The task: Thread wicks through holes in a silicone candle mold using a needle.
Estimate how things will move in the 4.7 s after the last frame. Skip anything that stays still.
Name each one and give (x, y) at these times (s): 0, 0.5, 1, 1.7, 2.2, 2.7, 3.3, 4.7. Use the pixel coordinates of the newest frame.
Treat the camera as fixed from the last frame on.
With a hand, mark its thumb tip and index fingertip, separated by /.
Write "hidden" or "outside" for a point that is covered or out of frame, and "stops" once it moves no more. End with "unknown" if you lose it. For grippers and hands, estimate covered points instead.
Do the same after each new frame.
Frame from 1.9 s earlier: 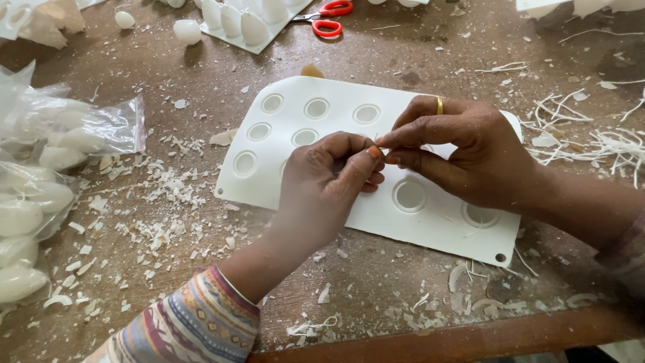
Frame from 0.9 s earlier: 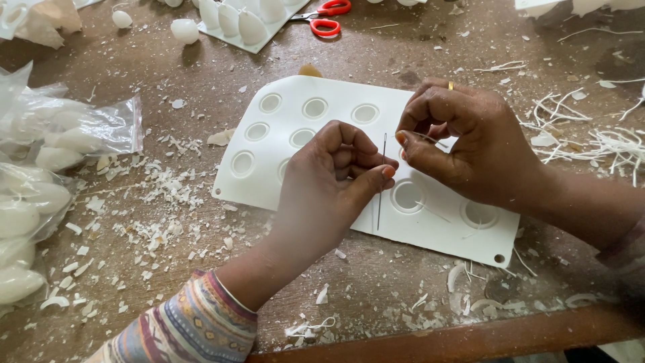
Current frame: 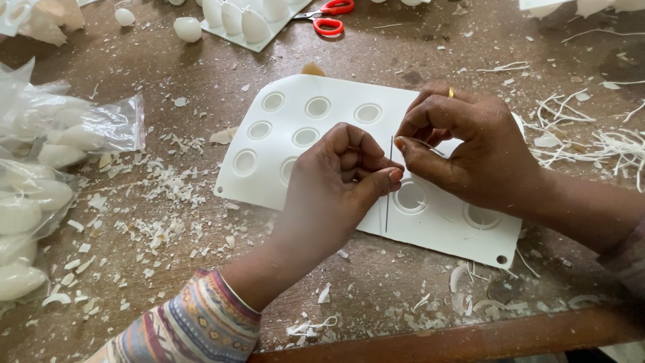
white silicone candle mold: (370, 169) (370, 169) (370, 169) (370, 169) (373, 161) (381, 168) (378, 166) (386, 166)
long metal needle: (389, 183) (389, 182) (387, 181) (459, 115) (464, 103) (472, 83) (461, 106) (424, 131)
short white wick: (423, 144) (383, 169) (385, 164) (486, 79) (497, 67) (517, 44) (485, 92) hidden
left hand: (396, 174)/(380, 160) (390, 171)/(377, 158) (391, 173)/(376, 159) (379, 148)/(365, 126) (365, 120)/(368, 122) (384, 163)/(342, 117) (380, 163)/(347, 116) (385, 147)/(374, 106)
right hand: (399, 147)/(408, 139) (414, 132)/(393, 130) (417, 121)/(401, 131) (486, 48)/(481, 64) (410, 206)/(427, 194) outside/(511, 37) (481, 67)/(502, 75) (470, 66)/(465, 62)

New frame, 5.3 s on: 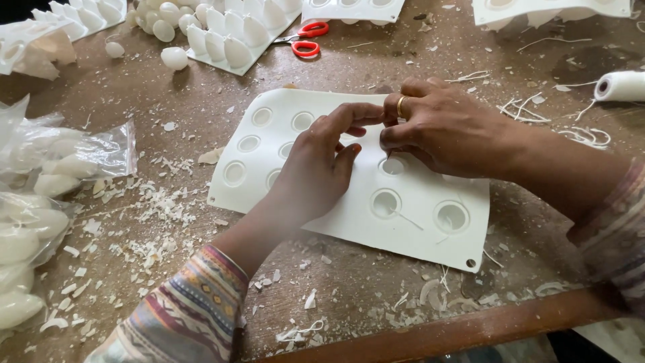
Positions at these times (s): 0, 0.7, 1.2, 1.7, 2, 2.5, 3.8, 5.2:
white silicone candle mold: (359, 175) (355, 168) (353, 169) (352, 170) (352, 172) (345, 167) stops
long metal needle: (388, 155) (397, 123) (389, 128) (388, 128) (391, 119) hidden (406, 163) hidden
left hand: (352, 149)/(377, 112) (400, 133)/(392, 112) (396, 145)/(389, 123) (391, 148)/(389, 124) (394, 151)/(388, 125) (381, 121)/(373, 94) (403, 136)/(406, 96) (472, 151)/(468, 147)
right hand: (389, 155)/(385, 147) (402, 110)/(402, 100) (399, 109)/(404, 105) (389, 111)/(401, 97) (405, 99)/(411, 93) (468, 29)/(464, 38) (533, 127)/(527, 123) (500, 155)/(501, 147)

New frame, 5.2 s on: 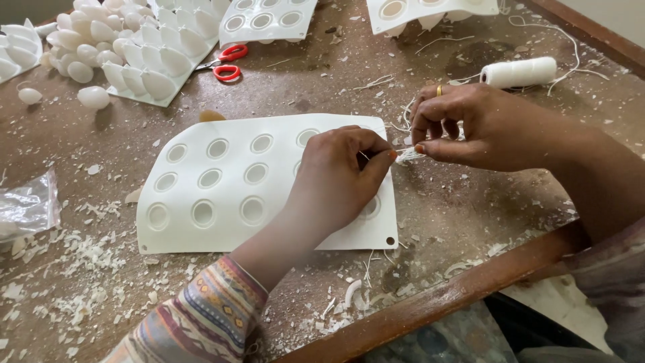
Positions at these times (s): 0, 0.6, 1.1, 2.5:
long metal needle: hidden (300, 231) hidden (269, 220)
short white wick: (407, 150) (347, 167) (272, 177) (275, 174)
left hand: (390, 158)/(387, 153) (322, 180)/(317, 176) (264, 179)/(269, 185) (270, 183)/(273, 174)
right hand: (418, 157)/(419, 149) (355, 187)/(329, 155) (274, 178)/(278, 172) (274, 176)/(276, 168)

